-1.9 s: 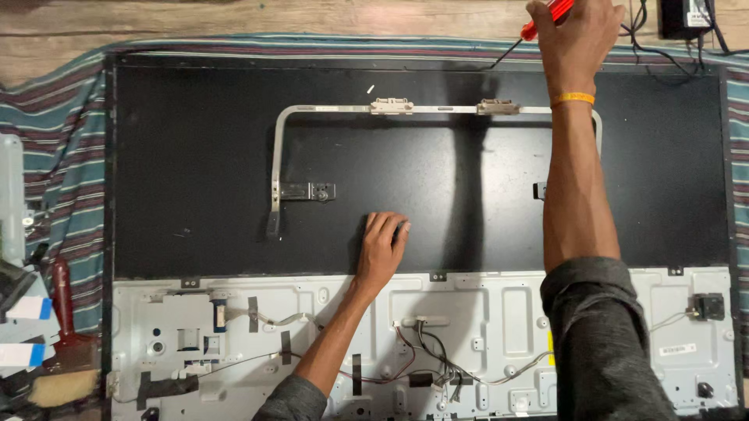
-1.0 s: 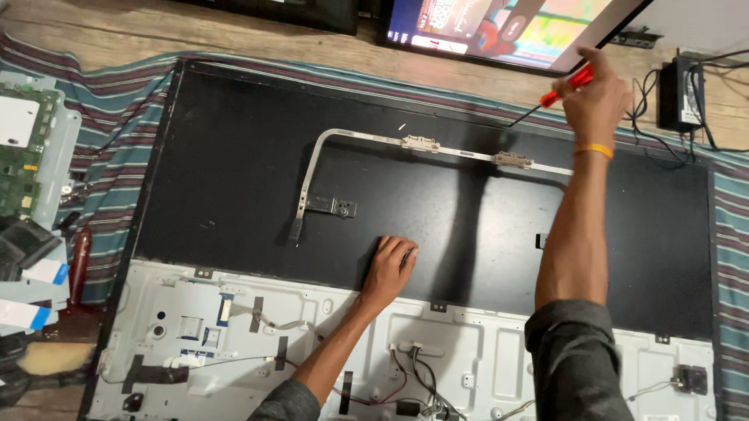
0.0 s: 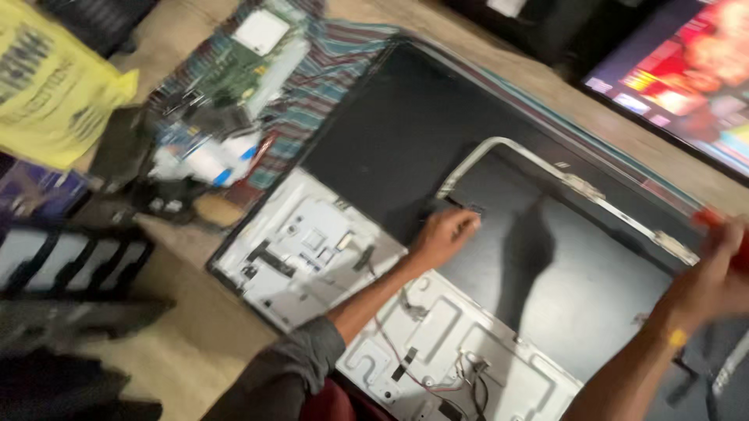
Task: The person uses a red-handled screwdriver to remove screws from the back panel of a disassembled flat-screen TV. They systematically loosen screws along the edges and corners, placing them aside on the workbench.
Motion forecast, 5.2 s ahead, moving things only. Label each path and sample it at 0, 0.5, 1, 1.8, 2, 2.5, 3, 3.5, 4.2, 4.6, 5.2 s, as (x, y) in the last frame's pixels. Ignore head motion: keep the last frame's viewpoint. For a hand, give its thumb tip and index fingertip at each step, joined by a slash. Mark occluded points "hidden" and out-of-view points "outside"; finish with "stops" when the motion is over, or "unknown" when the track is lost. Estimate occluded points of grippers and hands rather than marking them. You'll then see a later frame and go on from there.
red-handled screwdriver: (716, 225) (512, 279) (464, 249) stops
left hand: (477, 224)/(476, 219) (322, 121)/(314, 111) (338, 123)/(329, 110) (334, 118)/(321, 99) stops
right hand: (727, 223)/(715, 226) (508, 289)/(523, 294) (380, 156)/(384, 151) (328, 76)/(327, 71) (323, 82)/(328, 78) (323, 79)/(329, 77) (322, 76)/(321, 66) (335, 69)/(333, 67) (320, 53)/(322, 56) (316, 76)/(319, 70) (315, 73)/(316, 69)

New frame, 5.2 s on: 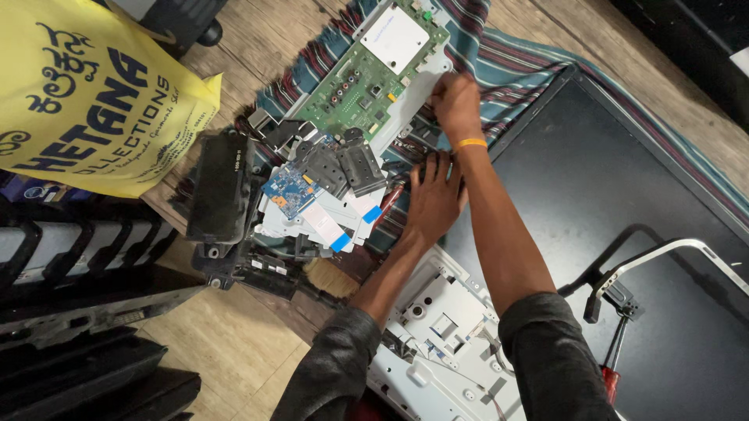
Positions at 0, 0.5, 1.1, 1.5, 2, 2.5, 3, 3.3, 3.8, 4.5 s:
red-handled screwdriver: (610, 373) (610, 373) (610, 373) (610, 373) (610, 373) (610, 373) (610, 373) (610, 373) (587, 389) outside
left hand: (467, 186)/(455, 158) (469, 185)/(455, 156) (468, 186)/(456, 157) (470, 186)/(456, 158) (468, 189)/(456, 161) (470, 183)/(454, 155) (481, 212)/(495, 214) (504, 238)/(519, 242) (562, 363)/(569, 364) outside
right hand: (435, 97)/(438, 93) (461, 86)/(458, 85) (436, 101)/(437, 94) (450, 88)/(448, 91) (424, 100)/(431, 99) (516, 129)/(509, 126) (523, 228)/(510, 220) (565, 301)/(540, 262) (583, 405)/(607, 404) outside

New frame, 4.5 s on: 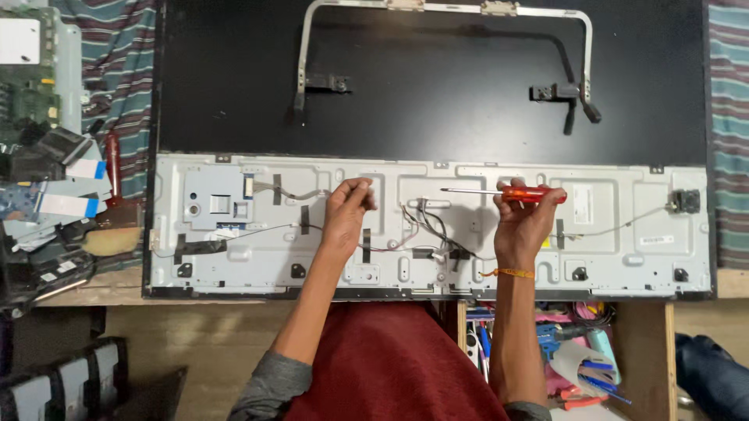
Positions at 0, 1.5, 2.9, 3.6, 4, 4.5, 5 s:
red-handled screwdriver: (513, 193) (495, 171) outside outside outside outside outside
left hand: (364, 187)/(368, 188) (408, 151)/(413, 161) (461, 140)/(468, 144) (467, 141)/(472, 144) (466, 141)/(470, 151) (458, 137)/(463, 149) (432, 149)/(436, 147)
right hand: (552, 190)/(539, 183) (496, 173)/(556, 158) outside outside outside outside outside

